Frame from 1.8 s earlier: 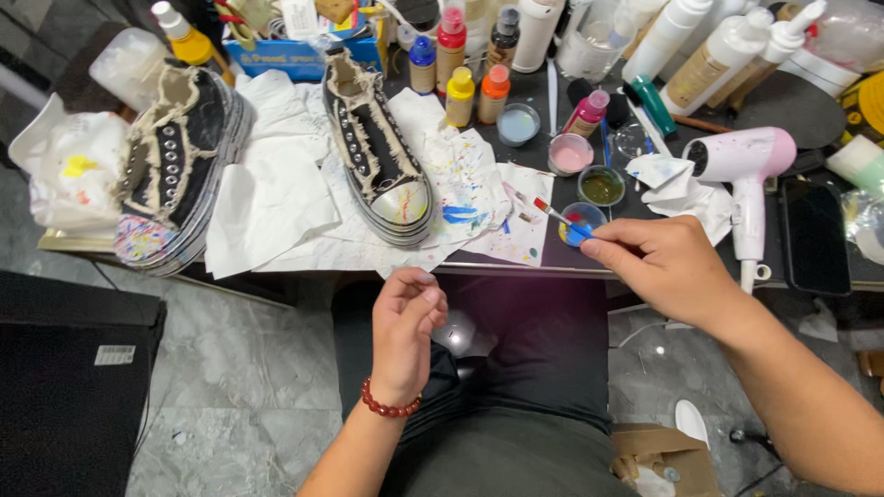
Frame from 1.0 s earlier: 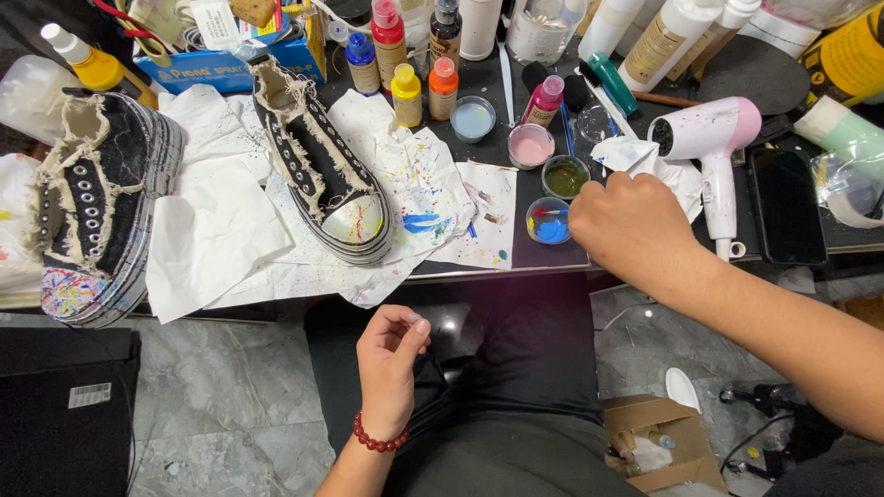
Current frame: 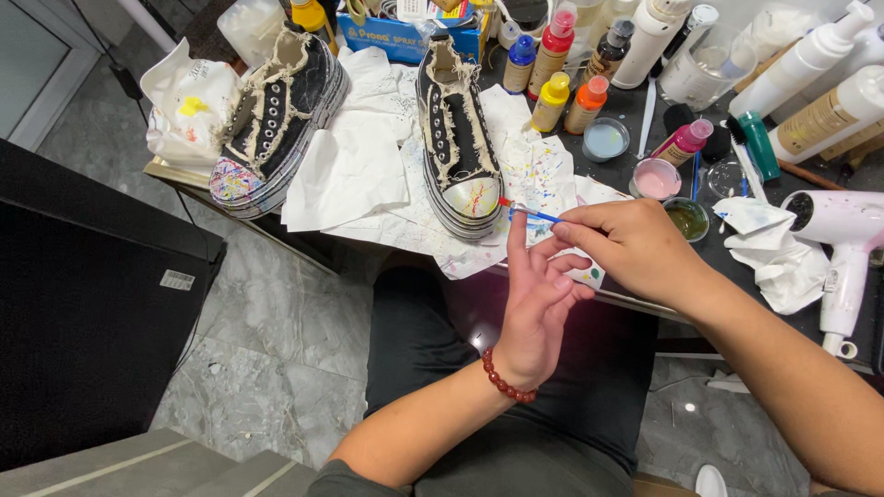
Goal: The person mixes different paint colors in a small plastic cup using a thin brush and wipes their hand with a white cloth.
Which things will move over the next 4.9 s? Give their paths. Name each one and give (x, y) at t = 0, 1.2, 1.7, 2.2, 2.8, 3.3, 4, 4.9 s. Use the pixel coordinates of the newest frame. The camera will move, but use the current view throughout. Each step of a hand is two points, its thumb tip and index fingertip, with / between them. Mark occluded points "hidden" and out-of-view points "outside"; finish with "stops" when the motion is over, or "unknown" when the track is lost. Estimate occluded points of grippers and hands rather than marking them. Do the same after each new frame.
thin blue paintbrush: (544, 217) (527, 212) (508, 217) (503, 207) (663, 245) (693, 291) (728, 285) (698, 255)
left hand: (560, 280)/(524, 213) (553, 297)/(506, 210) (515, 285)/(478, 211) (554, 333)/(538, 264) (410, 272)/(412, 298) (384, 315)/(391, 326) (358, 153)/(361, 170) (373, 196)/(370, 198)
right hand: (567, 230)/(562, 222) (551, 229)/(546, 222) (527, 231)/(532, 232) (517, 224)/(530, 230) (683, 265)/(681, 251) (711, 306)/(706, 288) (758, 305)/(753, 288) (747, 275)/(731, 254)

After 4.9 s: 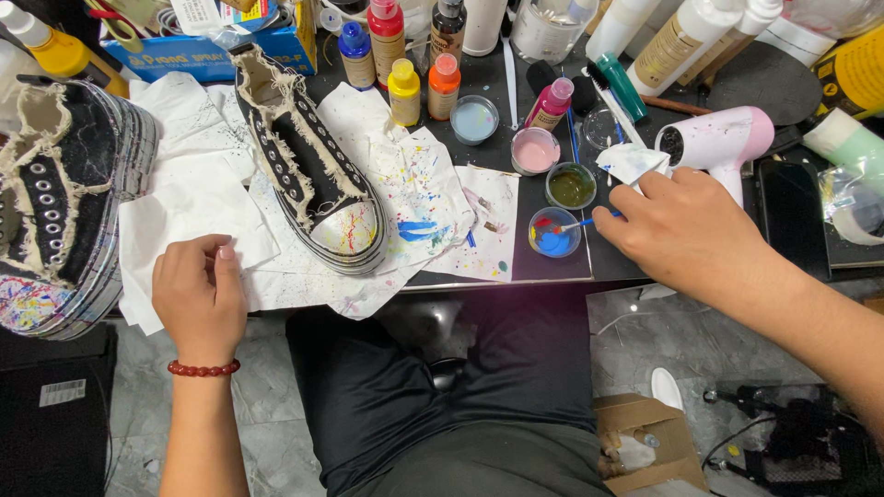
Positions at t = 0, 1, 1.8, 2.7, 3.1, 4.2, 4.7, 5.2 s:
thin blue paintbrush: (584, 224) (577, 222) (580, 225) (590, 227) (589, 246) (592, 247) (593, 246) (594, 257)
small plastic cup of blue, red and yellow paint: (554, 233) (554, 233) (554, 233) (569, 226) (573, 229) stops
left hand: (229, 248)/(227, 250) (314, 309)/(301, 323) (474, 337)/(461, 326) (556, 245)/(572, 195) (563, 248)/(569, 208) (559, 256)/(560, 212) (560, 254)/(562, 211) (567, 254)/(566, 214)
right hand: (631, 234)/(613, 216) (618, 235)/(614, 227) (623, 232)/(631, 228) (642, 246)/(634, 230) (641, 267)/(631, 248) (654, 262)/(646, 254) (648, 265)/(651, 262) (648, 279)/(645, 265)

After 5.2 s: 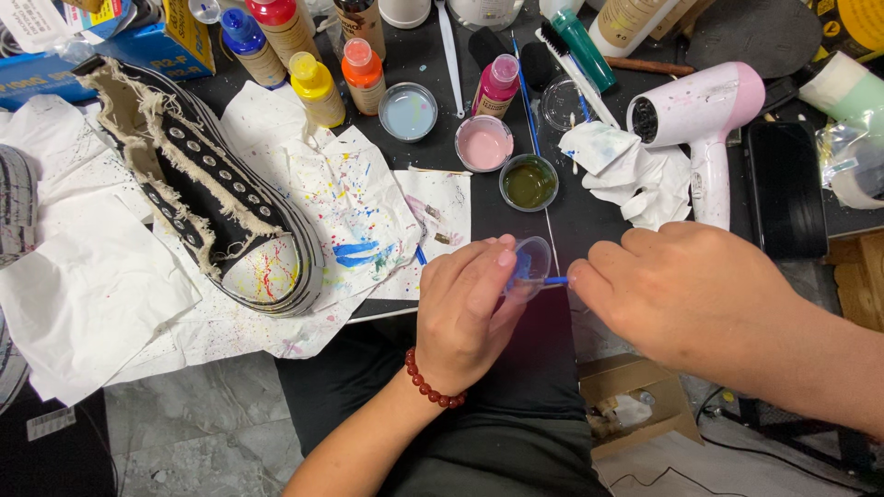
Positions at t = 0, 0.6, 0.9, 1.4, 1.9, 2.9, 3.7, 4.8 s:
thin blue paintbrush: (555, 280) (607, 261) (417, 288) (317, 341) (292, 362) (309, 293) (244, 388) (349, 347)
small plastic cup of blue, red and yellow paint: (526, 265) (505, 242) stops
left hand: (525, 278)/(509, 254) (519, 294)/(484, 220) (411, 380)/(362, 334) (321, 408)/(276, 323) (161, 419)/(221, 312) (155, 409)/(186, 375) (218, 385)/(229, 372) (332, 346)/(309, 308)
right hand: (617, 303)/(614, 290) (614, 268)/(608, 257) (433, 315)/(434, 298) (319, 368)/(318, 351) (278, 377)/(294, 368) (318, 313)/(335, 320) (363, 329)/(341, 282) (353, 366)/(349, 359)

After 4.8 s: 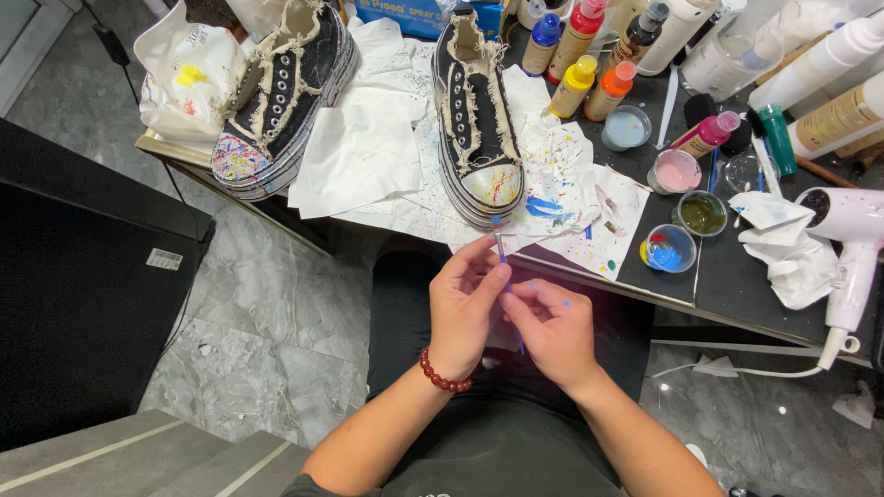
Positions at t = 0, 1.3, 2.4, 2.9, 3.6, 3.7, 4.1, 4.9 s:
thin blue paintbrush: (508, 283) (530, 284) (755, 249) (714, 258) (728, 247) (740, 243) (739, 258) (759, 285)
small plastic cup of blue, red and yellow paint: (668, 250) (668, 250) (668, 250) (668, 250) (686, 257) (689, 258) (702, 257) (678, 250)
left hand: (506, 271)/(497, 238) (530, 305)/(522, 248) (521, 312)/(519, 296) (551, 322)/(551, 310) (675, 270)/(718, 207) (676, 266)/(720, 209) (688, 263)/(725, 214) (667, 293)/(656, 223)
right hand: (506, 299)/(502, 294) (533, 309)/(527, 309) (790, 270)/(784, 258) (756, 281)/(759, 272) (780, 271)/(778, 262) (782, 273)/(791, 267) (791, 297)/(796, 283) (775, 299)/(765, 293)

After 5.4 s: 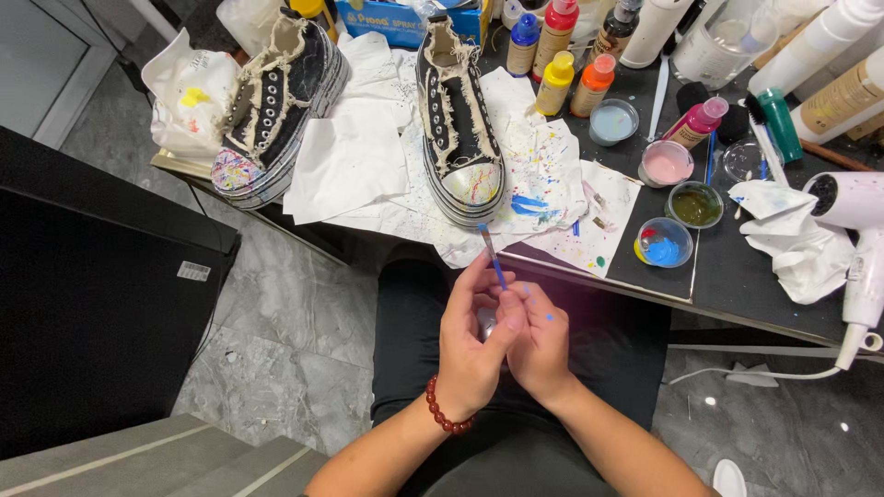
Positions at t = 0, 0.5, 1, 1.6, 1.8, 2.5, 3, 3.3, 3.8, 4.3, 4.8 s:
thin blue paintbrush: (500, 275) (487, 272) (498, 266) (485, 280) (491, 284) (521, 270) (506, 282) (482, 285) (489, 262) (507, 278) (523, 267)
left hand: (518, 317)/(488, 254) (470, 310)/(469, 238) (463, 309)/(464, 280) (463, 298)/(469, 252) (474, 305)/(478, 255) (530, 301)/(518, 254) (509, 308)/(486, 254) (468, 322)/(462, 260) (451, 322)/(440, 282) (495, 300)/(487, 249) (511, 315)/(503, 301)
right hand: (506, 297)/(496, 298) (490, 292)/(486, 287) (497, 281)/(493, 280) (491, 302)/(485, 301) (499, 302)/(493, 303) (523, 288)/(513, 288) (511, 302)/(504, 301) (490, 306)/(487, 303) (492, 277)/(494, 275) (513, 300)/(505, 301) (529, 291)/(520, 291)

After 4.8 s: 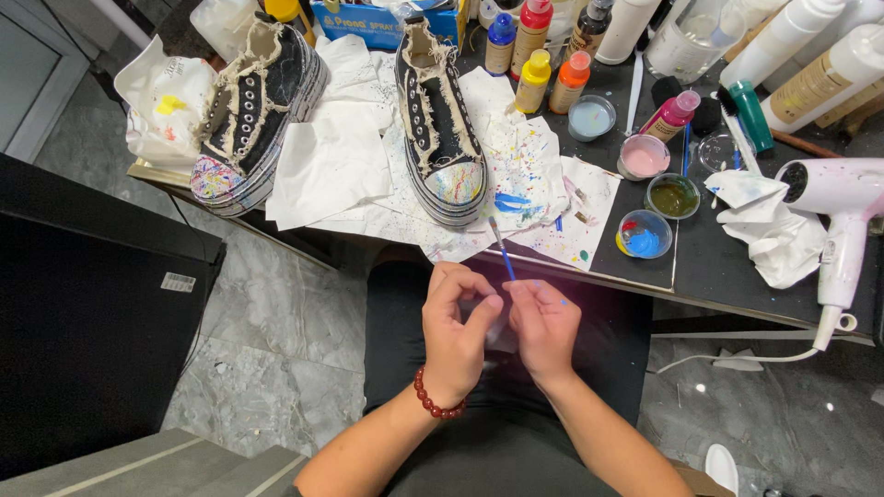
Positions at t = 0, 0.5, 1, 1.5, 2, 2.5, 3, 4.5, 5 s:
thin blue paintbrush: (508, 265) (535, 201) (476, 283) (444, 273) (483, 270) (548, 206) (538, 205) (566, 212) (566, 212)
white tissue cloth: (329, 173) (329, 173) (329, 173) (329, 173) (329, 173) (329, 173) (329, 173) (454, 288) (461, 380)
left hand: (499, 312)/(490, 299) (394, 275)/(406, 252) (453, 298)/(451, 264) (439, 278)/(435, 244) (412, 292)/(407, 279) (375, 276)/(383, 258) (305, 233)/(282, 215) (530, 341)/(503, 334) (497, 312)/(484, 323)
right hand: (516, 289)/(506, 289) (540, 213)/(546, 210) (490, 303)/(481, 303) (457, 290)/(456, 287) (494, 289)/(493, 287) (559, 221)/(564, 219) (541, 235)/(557, 209) (487, 398)/(498, 368) (486, 390)/(491, 353)

